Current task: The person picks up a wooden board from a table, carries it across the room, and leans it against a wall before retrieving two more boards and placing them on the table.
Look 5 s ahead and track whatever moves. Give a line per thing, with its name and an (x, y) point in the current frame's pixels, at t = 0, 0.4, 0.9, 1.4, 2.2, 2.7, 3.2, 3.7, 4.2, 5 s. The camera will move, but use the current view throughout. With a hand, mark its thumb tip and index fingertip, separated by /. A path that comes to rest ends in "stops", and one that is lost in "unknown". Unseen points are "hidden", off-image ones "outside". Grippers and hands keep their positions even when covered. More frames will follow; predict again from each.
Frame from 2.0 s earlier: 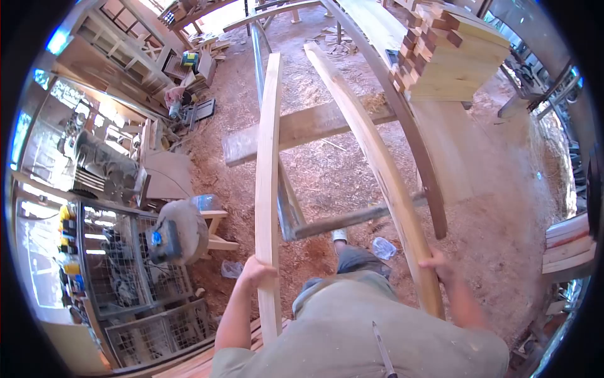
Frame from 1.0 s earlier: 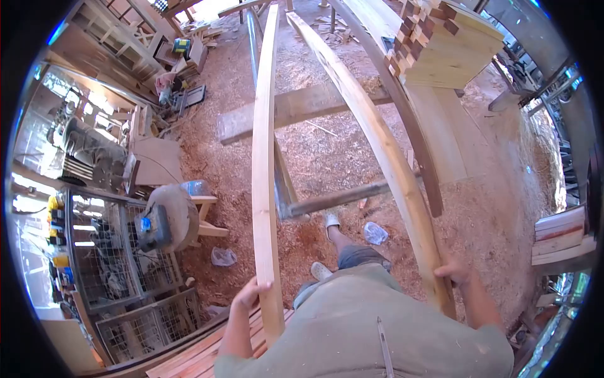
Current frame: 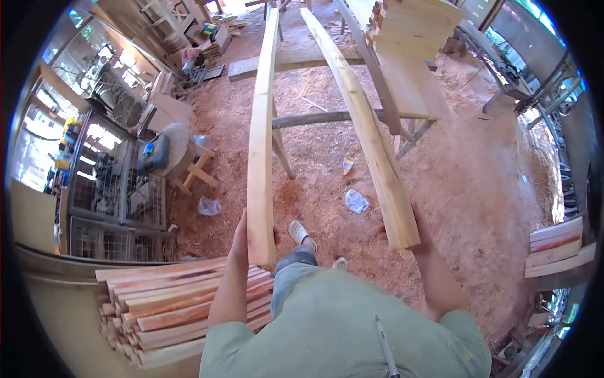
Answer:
long pale wooden board: (261, 118) (269, 131) (270, 125) (277, 110) (274, 111) (244, 142) (250, 138) (276, 134) (279, 145) (273, 127)
pale wooden board with dark bark streak: (359, 109) (388, 121) (382, 106) (383, 111) (379, 107) (340, 117) (366, 143) (356, 134) (357, 139) (353, 125)
left hand: (242, 209)/(272, 217) (248, 206)/(278, 210) (253, 209)/(279, 210) (252, 211)/(278, 213) (252, 219)/(279, 222) (244, 166)/(273, 161) (252, 138)/(284, 117) (251, 143)/(280, 135) (253, 151)/(283, 145) (248, 157)/(278, 148)
right hand: (415, 202)/(388, 206) (426, 148)/(393, 147) (426, 127)/(389, 128) (406, 127)/(374, 118) (403, 124)/(371, 110) (406, 148)/(362, 145) (393, 145)/(353, 139) (394, 147)/(349, 145) (392, 152)/(351, 154) (394, 144)/(352, 144)

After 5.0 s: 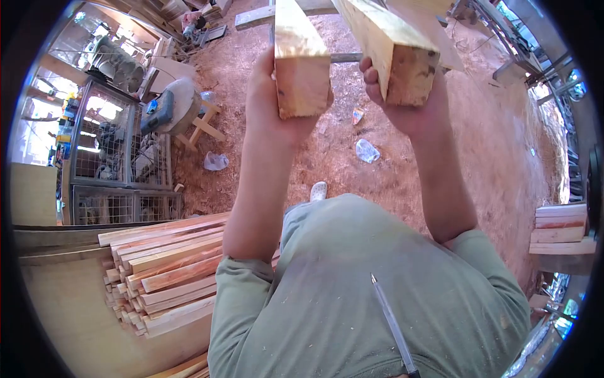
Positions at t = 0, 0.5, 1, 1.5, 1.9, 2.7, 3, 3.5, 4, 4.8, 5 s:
long pale wooden board: (297, 28) (276, 53) (287, 47) (282, 35) (281, 16) outside outside outside outside stops
pale wooden board with dark bark streak: (377, 28) (360, 46) (361, 49) (350, 29) (346, 19) outside outside outside outside outside outside
left hand: (270, 57)/(302, 49) (259, 149)/(286, 145) (316, 182)/(304, 175) (312, 184)/(301, 177) (301, 130)/(293, 127) (306, 55)/(299, 60) (305, 53)/(294, 51) (299, 53)/(291, 52) (282, 54)/(278, 66) (285, 51)/(275, 68) (285, 49)/(276, 66)
right hand: (419, 49)/(377, 45) (392, 143)/(382, 142) (387, 157)/(384, 149) (393, 162)/(392, 159) (390, 147)/(390, 150) (351, 28)/(351, 34) (342, 31)/(355, 26) (369, 40)/(367, 46) (362, 31)/(365, 38) (328, 32)/(334, 35) (334, 34)/(340, 36)

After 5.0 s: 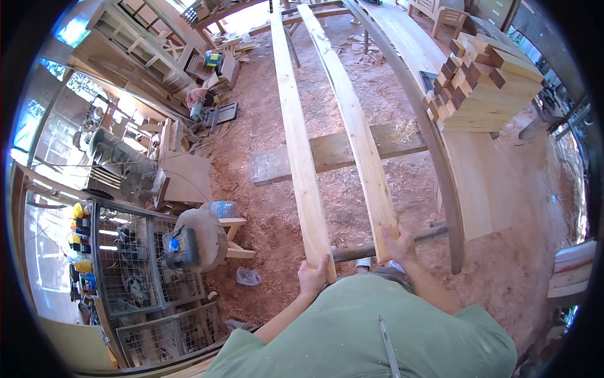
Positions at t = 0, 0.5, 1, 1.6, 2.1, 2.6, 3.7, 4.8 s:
long pale wooden board: (295, 132) (295, 149) (265, 150) (267, 152) (264, 151) (268, 155) (272, 178) (264, 145)
pale wooden board with dark bark streak: (356, 123) (351, 137) (296, 143) (296, 148) (291, 147) (290, 151) (294, 176) (288, 141)
left hand: (327, 256)/(316, 265) (337, 255)/(327, 260) (295, 261)/(287, 269) (296, 263)/(290, 269) (293, 263)/(288, 267) (295, 261)/(290, 264) (292, 260)/(295, 257) (294, 239)/(287, 232)
right hand: (385, 230)/(391, 221) (387, 230)/(390, 224) (318, 245)/(322, 239) (322, 245)/(330, 238) (320, 244)/(326, 241) (316, 246)/(321, 239) (313, 250)/(308, 248) (319, 263)/(313, 263)

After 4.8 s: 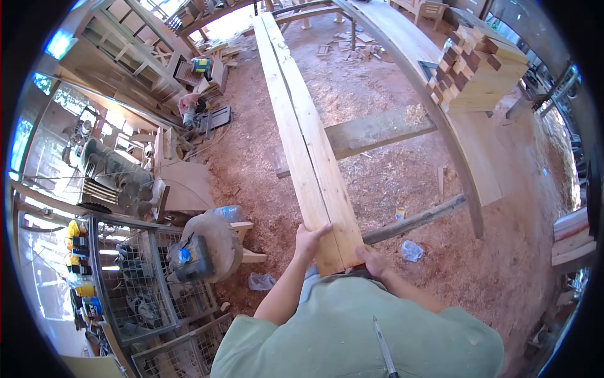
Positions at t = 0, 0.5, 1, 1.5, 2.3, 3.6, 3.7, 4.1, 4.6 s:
long pale wooden board: (289, 132) (285, 122) (266, 183) (260, 140) (252, 120) (281, 111) (282, 110) (237, 223) (297, 172)
pale wooden board with dark bark streak: (312, 128) (309, 119) (295, 186) (328, 189) (331, 168) (372, 132) (371, 136) (236, 266) (317, 171)
left hand: (330, 225)/(318, 221) (324, 232)/(324, 228) (309, 242)/(331, 237) (209, 224)/(255, 171) (203, 208)/(232, 163) (232, 179)/(283, 136) (234, 177)/(283, 134) (296, 216)/(328, 205) (319, 240)/(335, 237)
right hand: (358, 246)/(349, 249) (370, 244)/(352, 241) (379, 252)/(348, 248) (420, 301)/(333, 222) (365, 306)/(317, 218) (425, 272)/(355, 195) (425, 269)/(353, 203) (392, 257)/(361, 235) (357, 248)/(336, 251)

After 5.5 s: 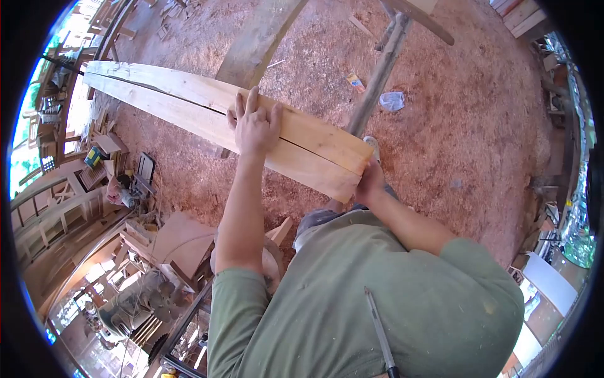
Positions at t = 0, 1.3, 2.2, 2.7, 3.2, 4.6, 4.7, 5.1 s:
long pale wooden board: (203, 123) (164, 104) stops
pale wooden board with dark bark streak: (210, 94) (199, 85) stops
smooth light wooden plank: hidden hidden (476, 333) (476, 333) (476, 333) (476, 333) outside outside
wide tan wooden plank: hidden hidden (480, 330) (480, 330) (480, 330) (480, 330) (454, 377) outside
left hand: (279, 107)/(265, 117) (498, 195)/(498, 185) (502, 162)/(496, 160) (524, 226)/(524, 221) (525, 231)/(525, 230) (478, 361)/(476, 365) stops
right hand: (369, 153)/(347, 150) (511, 176)/(506, 165) (459, 287)/(454, 288) (514, 254)/(509, 250) (494, 285)/(493, 282) (479, 371)/(474, 374) stops

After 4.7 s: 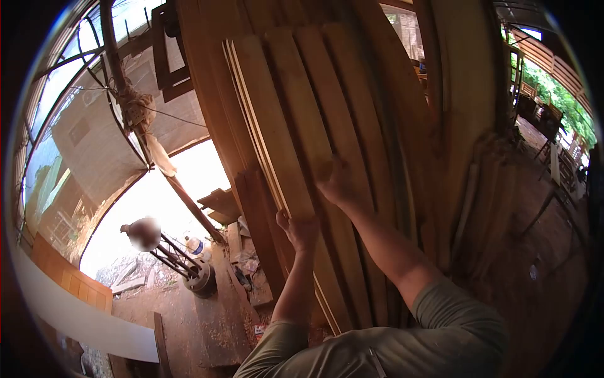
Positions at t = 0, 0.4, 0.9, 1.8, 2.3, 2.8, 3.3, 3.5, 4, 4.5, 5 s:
smooth light wooden plank: (319, 156) (316, 157) (431, 205) (493, 282) (511, 312) (515, 286) (513, 296) (521, 322) hidden hidden hidden
wide tan wooden plank: (286, 170) (280, 167) (283, 191) (280, 226) (290, 238) (290, 238) (300, 242) (312, 240) (342, 235) (365, 210) (486, 192)
left hand: (316, 215)/(296, 204) (313, 214)/(293, 208) (314, 214)/(293, 207) (314, 252)/(310, 247) (327, 256)/(324, 250) (329, 273)/(323, 266) (347, 304)/(346, 294) (366, 308)/(359, 296) (377, 293)/(372, 284) (410, 292)/(401, 287) (490, 279)/(476, 286)
right hand: (316, 177)/(335, 157) (318, 185)/(342, 157) (419, 226)/(451, 195) (500, 274)/(507, 258) (507, 309)/(512, 285) (508, 308)/(516, 290) (505, 328)/(510, 314) (517, 345)/(521, 331) unknown

